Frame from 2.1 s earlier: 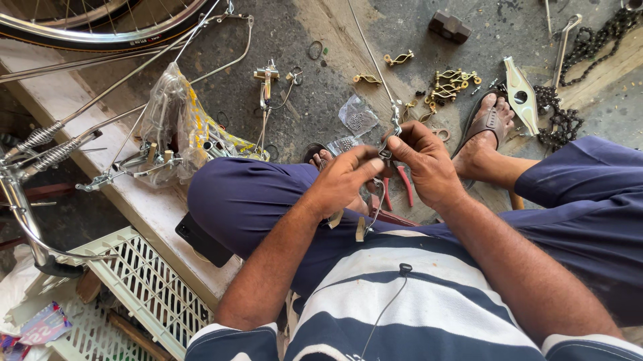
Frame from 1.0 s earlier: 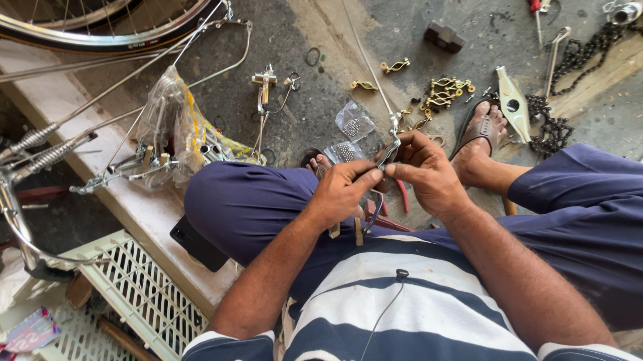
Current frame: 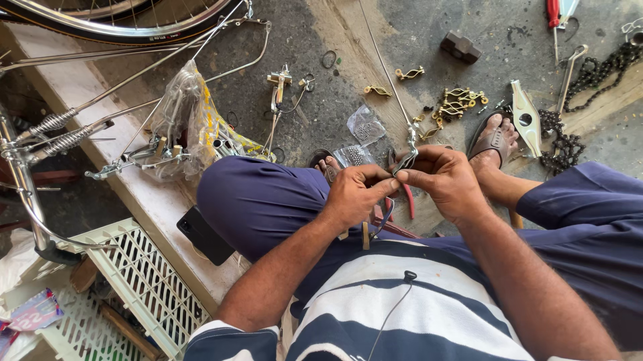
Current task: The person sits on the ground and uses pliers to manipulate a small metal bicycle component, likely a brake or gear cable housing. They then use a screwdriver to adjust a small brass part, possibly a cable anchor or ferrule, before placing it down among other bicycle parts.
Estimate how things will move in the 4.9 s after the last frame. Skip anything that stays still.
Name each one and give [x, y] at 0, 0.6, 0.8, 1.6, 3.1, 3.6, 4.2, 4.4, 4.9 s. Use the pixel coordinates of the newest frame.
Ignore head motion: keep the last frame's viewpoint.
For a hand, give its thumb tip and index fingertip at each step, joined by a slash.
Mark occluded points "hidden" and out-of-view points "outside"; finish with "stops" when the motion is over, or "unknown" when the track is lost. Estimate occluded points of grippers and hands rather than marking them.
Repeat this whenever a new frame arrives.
chrome brake rod with stirrup: [407, 116] [410, 114] [341, 74] outside stops
diamond-shaped flat spanner: [525, 118] [525, 118] [525, 118] [525, 118] [536, 72] [535, 204] [571, 273] [580, 270] [580, 270]
silver flat spanner: [568, 8] [568, 8] [568, 8] hidden [546, 55] [549, 195] [568, 258] [576, 260] [576, 260]
left hand: [396, 184]/[396, 185] [400, 175]/[395, 176] [324, 115]/[322, 105] [359, 110]/[354, 82] [431, 67]/[416, 24] [423, 53]/[412, 12] [418, 110]/[421, 84] [417, 121]/[413, 104] [410, 130]/[404, 111]
right hand: [401, 175]/[401, 162] [404, 173]/[402, 159] [431, 183]/[431, 157] outside [549, 60]/[571, 56] [548, 191]/[572, 204] [577, 272]/[611, 287] [493, 264]/[494, 270] [480, 289]/[483, 283]

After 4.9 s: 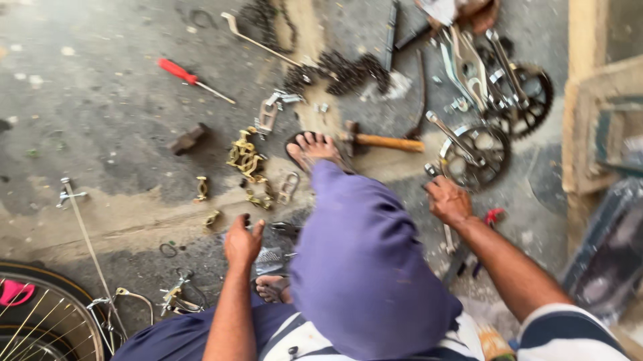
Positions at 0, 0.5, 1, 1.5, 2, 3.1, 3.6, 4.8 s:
dark iron hammer head: [189, 138] [189, 138] [201, 132] [217, 147] [228, 158] [221, 164] [218, 159] [193, 167]
black bicycle chain: [340, 73] [324, 70] [332, 74] [341, 64] stops
bent chrome lever rod: [261, 45] [261, 45] [261, 45] [245, 32] [297, 19] stops
bunch of brass clamps: [246, 155] [246, 155] [246, 155] [246, 155] [246, 155] [240, 127] [246, 133] [246, 133]
brass clamp: [212, 219] [212, 219] [212, 219] [212, 219] [212, 219] [212, 219] [212, 219] [215, 200]
left hand: [261, 221]/[246, 214] [235, 186]/[209, 178] [213, 142]/[199, 124] [226, 155]/[211, 141] [239, 163]/[225, 163] [246, 144]/[242, 124] [219, 157]/[209, 150] [224, 200]/[188, 191]
right hand: [429, 194]/[425, 187] [319, 84]/[314, 59] [345, 81]/[342, 74] [268, 64]/[256, 44] [282, 65]/[277, 50] [274, 98]/[271, 96] [272, 155]/[261, 154] [301, 95]/[309, 94]

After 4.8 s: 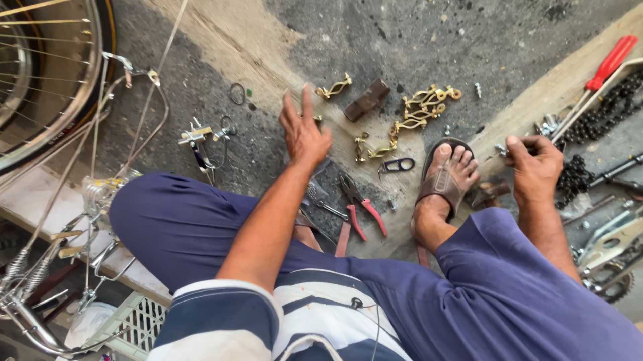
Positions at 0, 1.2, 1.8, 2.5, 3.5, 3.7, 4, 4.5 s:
bunch of brass clamps: [426, 104] [530, 114] [567, 96] [616, 72] stops
brass clamp: [335, 87] [335, 87] [463, 75] hidden hidden hidden hidden hidden
brass clamp: [315, 120] [369, 157] [378, 149] hidden hidden hidden hidden hidden
small dark bolt with nut: hidden hidden hidden [391, 176] [386, 254] [397, 257] [391, 237] [379, 229]
left hand: [319, 125]/[302, 84] [457, 153]/[461, 135] [385, 161]/[373, 143] [405, 188]/[400, 167] [379, 278]/[391, 242] [378, 271]/[383, 254] [378, 244]/[376, 229] [371, 251]/[371, 231]
right hand: [508, 138]/[511, 144] [516, 131]/[534, 108] [445, 112]/[459, 87] [530, 162]/[535, 158] [392, 266]/[393, 247] [401, 258]/[403, 246] [407, 242]/[401, 228] [393, 228]/[388, 210]

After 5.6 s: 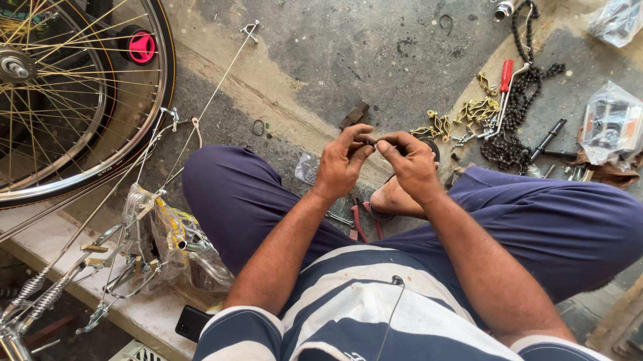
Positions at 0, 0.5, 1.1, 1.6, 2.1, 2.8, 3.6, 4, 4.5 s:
red-handled screwdriver: [504, 89] [504, 89] [504, 89] [504, 89] [504, 89] [504, 89] [533, 61] [613, 34] [547, 149]
small dark bolt with nut: [372, 141] [377, 146] [380, 147] hidden hidden hidden hidden hidden [373, 118]
left hand: [371, 147]/[369, 132] [374, 151]/[374, 139] [375, 153]/[376, 143] [369, 148]/[372, 143] [361, 158]/[359, 152] [350, 159]/[347, 152] [340, 162]/[338, 159] [354, 141]/[354, 138] [365, 120]/[377, 115]
right hand: [380, 147]/[380, 143] [382, 147]/[380, 146] [383, 150]/[387, 146] [621, 156]/[621, 150] [497, 180]/[499, 179] [512, 76]/[524, 71] [498, 87]/[503, 77] [540, 71]/[541, 71] [509, 192]/[504, 172]

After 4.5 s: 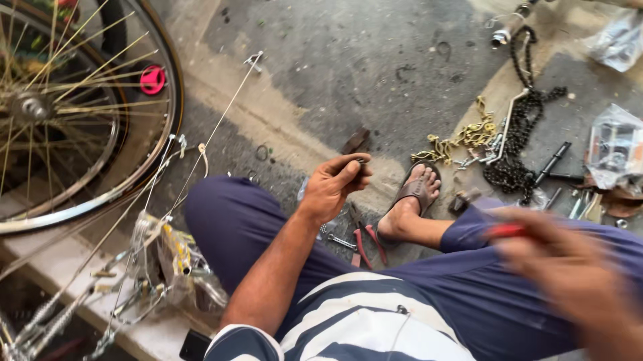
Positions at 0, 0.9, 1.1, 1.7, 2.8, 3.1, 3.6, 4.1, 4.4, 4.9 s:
red-handled screwdriver: [502, 231] [403, 208] [408, 211] [409, 210] [408, 214] [408, 211] [403, 210] [390, 185] [393, 185] [404, 186]
small dark bolt with nut: [362, 162] [359, 174] [361, 174] [360, 174] [362, 178] [359, 176] [362, 174] [374, 177] [374, 186] [375, 188]
left hand: [354, 164]/[366, 158] [351, 174]/[363, 170] [353, 173]/[365, 169] [353, 175]/[364, 172] [357, 177]/[367, 175] [356, 176]/[365, 173] [358, 173]/[366, 171] [366, 182]/[373, 171] [370, 188]/[376, 174] [371, 192]/[377, 180]
right hand: [493, 241]/[489, 219] [405, 227]/[405, 207] [407, 227]/[406, 205] [409, 222]/[409, 205] [407, 226]/[409, 209] [409, 219]/[411, 207] [413, 217]/[414, 199] [381, 178]/[385, 177] [380, 184]/[385, 181] [380, 187]/[381, 183]

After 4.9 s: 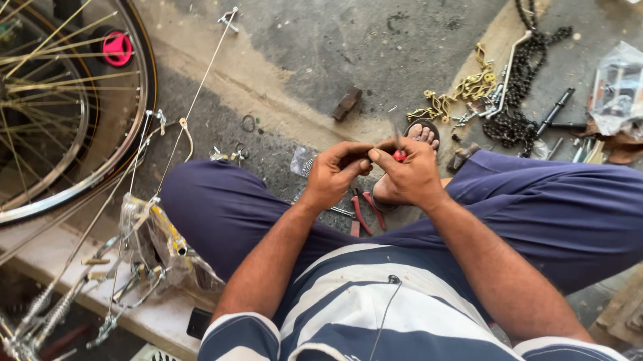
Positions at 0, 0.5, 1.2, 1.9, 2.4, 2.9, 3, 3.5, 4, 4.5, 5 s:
red-handled screwdriver: [399, 153] [399, 156] [407, 150] [407, 153] [410, 154] [572, 144] outside [506, 165] [470, 154] [627, 91] [440, 132]
small dark bolt with nut: [369, 157] [368, 154] [374, 154] [375, 155] [373, 152] hidden hidden hidden hidden hidden [398, 134]
left hand: [365, 162]/[371, 149] [364, 161]/[368, 148] [368, 162]/[372, 150] [372, 161]/[375, 150] [367, 158]/[371, 147] [389, 161]/[391, 132] [381, 157]/[383, 139] [337, 190]/[335, 175] [345, 182]/[347, 172] [375, 151]/[373, 142] [394, 145]/[401, 128]
right hand: [374, 156]/[375, 151] [374, 157]/[376, 150] [378, 152]/[378, 151] [381, 154]/[379, 154] [385, 157]/[383, 154] [531, 136]/[537, 128] outside [496, 168]/[501, 168] [467, 153]/[469, 156] [592, 87]/[596, 75] [408, 141]/[407, 135]

